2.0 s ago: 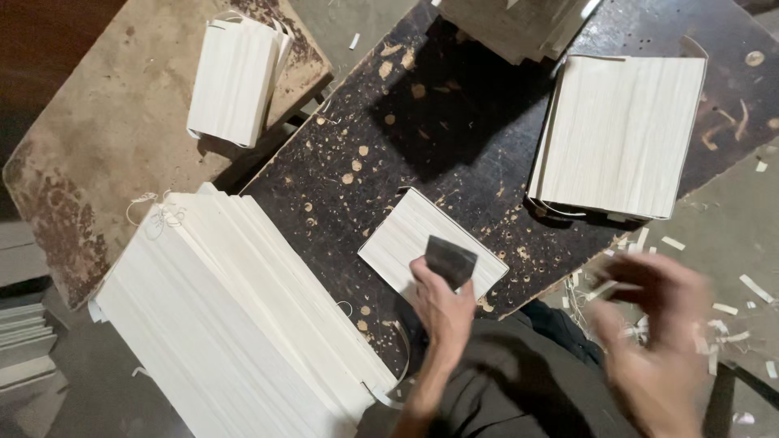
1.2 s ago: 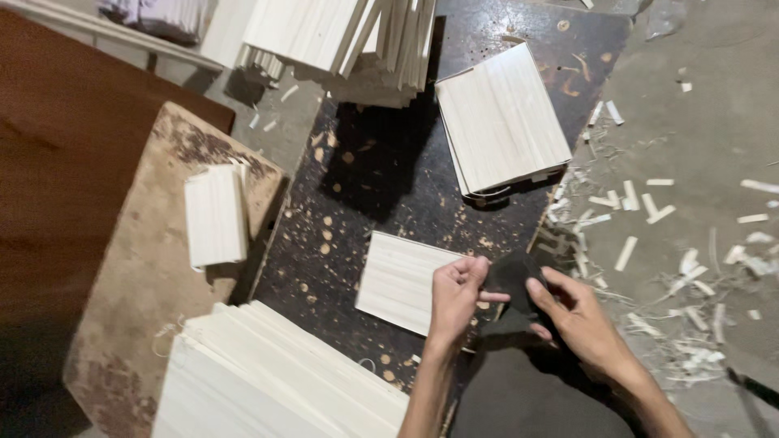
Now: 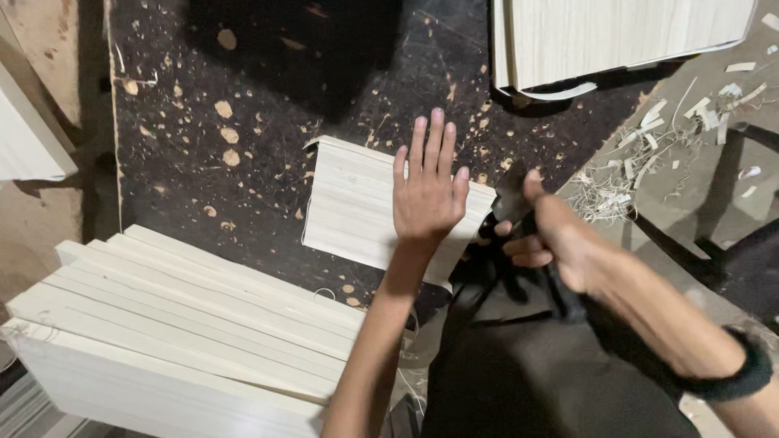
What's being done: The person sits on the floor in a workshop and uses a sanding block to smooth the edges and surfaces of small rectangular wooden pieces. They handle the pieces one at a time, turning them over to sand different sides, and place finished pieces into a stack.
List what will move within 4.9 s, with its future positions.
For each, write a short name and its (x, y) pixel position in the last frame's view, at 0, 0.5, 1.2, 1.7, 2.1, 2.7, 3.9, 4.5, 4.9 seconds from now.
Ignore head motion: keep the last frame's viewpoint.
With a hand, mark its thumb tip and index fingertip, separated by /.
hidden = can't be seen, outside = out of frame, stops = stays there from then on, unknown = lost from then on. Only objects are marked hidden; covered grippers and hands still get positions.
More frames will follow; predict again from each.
metal scraper with black handle: (526, 225) (526, 246) (413, 155) (429, 158) (559, 181) (519, 221) (506, 200) (535, 298) (568, 289)
left hand: (460, 167)/(448, 121) (452, 164)/(448, 125) (462, 178)/(473, 157) (598, 305)/(623, 292) (477, 222)/(491, 209) (326, 144)/(320, 126) (348, 118)/(333, 122) (467, 239)/(483, 229) (522, 259)/(556, 244)
right hand: (536, 170)/(506, 220) (545, 217)/(521, 230) (409, 145)/(404, 96) (425, 174)/(417, 113) (519, 194)/(559, 123) (485, 222)/(504, 169) (491, 213)/(493, 140) (492, 334)/(505, 247) (551, 282)/(556, 259)

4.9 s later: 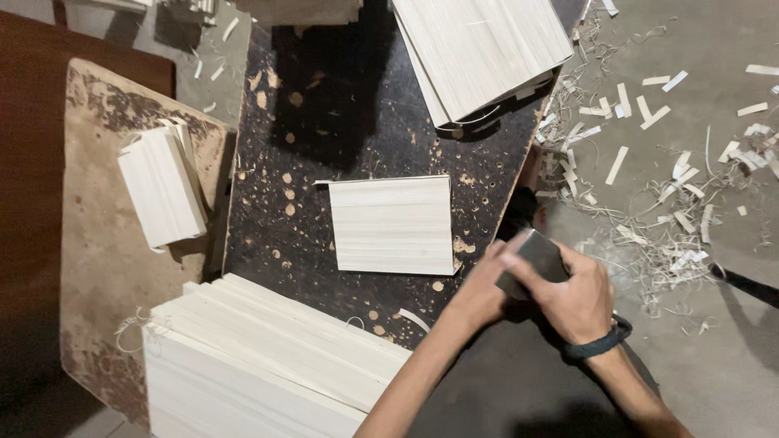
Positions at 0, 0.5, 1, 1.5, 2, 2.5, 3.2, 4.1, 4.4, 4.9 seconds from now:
small pale rectangular wooden panel: (392, 226) (390, 226) (395, 240) (407, 253) (403, 252) (404, 259) (409, 260) (414, 259) (405, 260) (408, 248)
metal scraper with black handle: (545, 275) (600, 277) (616, 300) (596, 303) (605, 285) (599, 292) (491, 301) (579, 273) (502, 285) (539, 262)
left hand: (523, 276)/(545, 254) (434, 198)/(447, 196) (449, 248)/(466, 245) (492, 240)/(486, 235) (461, 242)/(476, 231) (486, 221)/(488, 218) (459, 255)/(487, 249) (393, 215)/(375, 195) (358, 199)/(346, 187) (379, 198)/(380, 193)
right hand: (517, 263)/(534, 256) (580, 271)/(595, 260) (592, 291)/(615, 279) (571, 295)/(603, 279) (568, 283)/(618, 251) (575, 285)/(613, 260) (504, 263)/(483, 284) (549, 273)/(580, 231) (484, 283)/(502, 242) (514, 273)/(517, 232)

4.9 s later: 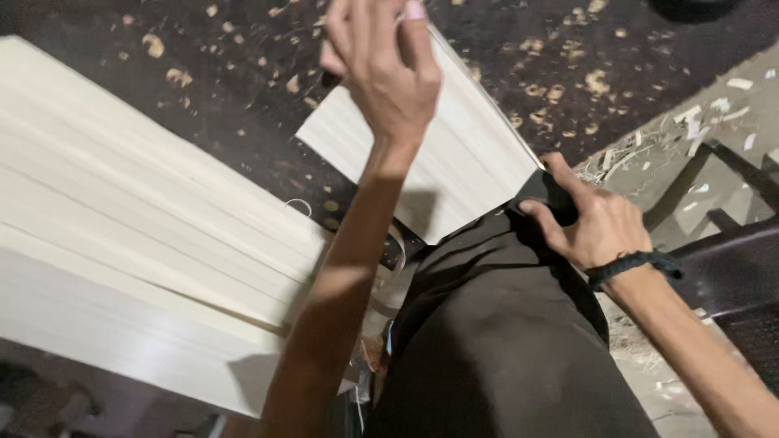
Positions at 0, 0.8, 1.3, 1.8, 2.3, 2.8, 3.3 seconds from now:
small pale rectangular wooden panel: (426, 134) (415, 120) (421, 119) (438, 146) (364, 92) (360, 84) (391, 62)
metal scraper with black handle: (562, 209) (549, 127) (577, 78) (550, 133) (546, 115) (564, 121) (518, 156)
left hand: (409, 13)/outside outside outside (511, 128)/(510, 120) (326, 78)/(270, 46) (288, 63)/(265, 62) (359, 84)/(268, 22)
right hand: (527, 209)/(554, 157) (476, 120)/(499, 47) (505, 118)/outside (510, 127)/(596, 105) (499, 115)/(588, 79) (521, 132)/(605, 82) (481, 163)/(486, 116)

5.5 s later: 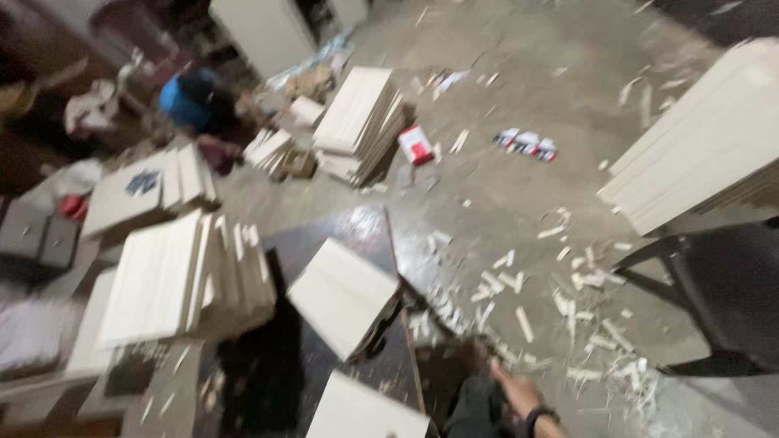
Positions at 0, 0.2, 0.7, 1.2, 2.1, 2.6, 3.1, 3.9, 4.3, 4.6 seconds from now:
small pale rectangular wooden panel: (365, 420) outside (368, 436) outside (352, 437) outside outside outside outside outside
metal scraper with black handle: (502, 380) (483, 376) outside outside (513, 390) outside outside (353, 389) (337, 368) (438, 422)
left hand: (413, 424)/(396, 395) (415, 429)/(397, 402) (402, 403)/(386, 376) (404, 408)/(391, 381) (424, 414)/(417, 410) (427, 432)/(427, 420) (304, 409)/(295, 402) (304, 407)/(304, 394) (308, 403)/(306, 393) (317, 389)/(310, 394)
right hand: (486, 362)/(492, 388) (481, 356)/(481, 371) (453, 431)/outside (451, 424)/outside (522, 406)/(487, 361) outside/(428, 412) outside/(415, 404) (338, 409)/(334, 379) (321, 400)/(317, 373) (419, 433)/(421, 397)

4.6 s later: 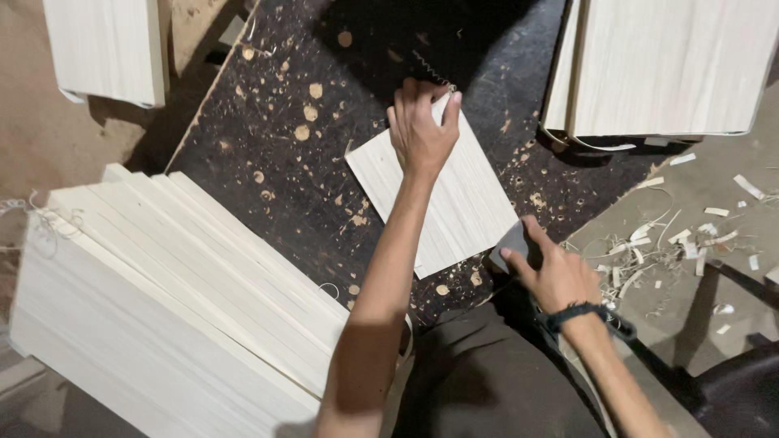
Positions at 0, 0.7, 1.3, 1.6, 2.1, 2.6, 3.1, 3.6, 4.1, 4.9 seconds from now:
small pale rectangular wooden panel: (433, 183) (430, 246) (428, 241) (424, 240) (418, 240) (420, 242) (417, 242) (421, 243) (425, 240) (430, 229)
metal scraper with black handle: (531, 263) (529, 296) (525, 295) (518, 279) (495, 260) (532, 271) (549, 278) (513, 233) (439, 225) (488, 264)
left hand: (458, 97)/(444, 92) (437, 174)/(423, 151) (441, 183)/(442, 164) (442, 184)/(444, 161) (443, 182)/(445, 157) (443, 181)/(449, 157) (444, 179)/(449, 157) (369, 233)/(341, 233) (346, 251)/(355, 239) (343, 230)/(343, 222)
right hand: (507, 252)/(533, 221) (508, 290)/(529, 251) (488, 267)/(502, 238) (489, 259)/(504, 238) (473, 241)/(490, 225) (504, 249)/(526, 230) (515, 255)/(536, 237) (473, 220)/(489, 198) (417, 225)/(392, 222) (448, 286)/(477, 219)

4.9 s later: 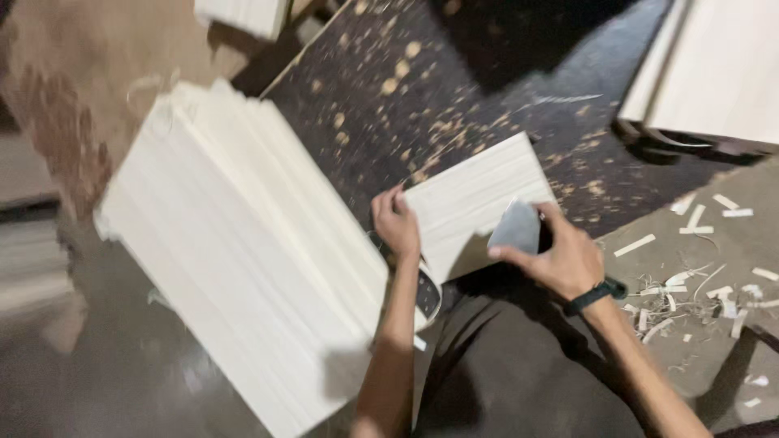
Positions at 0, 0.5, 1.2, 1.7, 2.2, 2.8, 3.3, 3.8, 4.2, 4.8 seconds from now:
small pale rectangular wooden panel: (480, 207) (451, 200) (467, 195) (494, 218) (496, 223) (494, 224) (493, 219) (494, 213) (493, 213) (490, 218)
metal scraper with black handle: (536, 241) (629, 318) (618, 364) (585, 341) (552, 301) (583, 307) (647, 332) (611, 283) (688, 244) (688, 188)
left hand: (397, 192)/(398, 186) (514, 131)/(505, 115) (561, 143)/(551, 135) (568, 246)/(575, 240) (561, 244)/(556, 236) (559, 252)/(555, 233) (618, 262)/(609, 237) (559, 210)/(556, 208) (571, 184)/(559, 137) (492, 184)/(455, 163)
right hand: (492, 252)/(532, 200) (691, 291)/(625, 309) (671, 366)/(612, 360) (601, 312)/(594, 294) (576, 280)/(547, 303) (598, 286)/(571, 292) (637, 332)/(680, 319) (620, 323)/(638, 310) (696, 280)/(720, 272) (667, 197)/(667, 195)

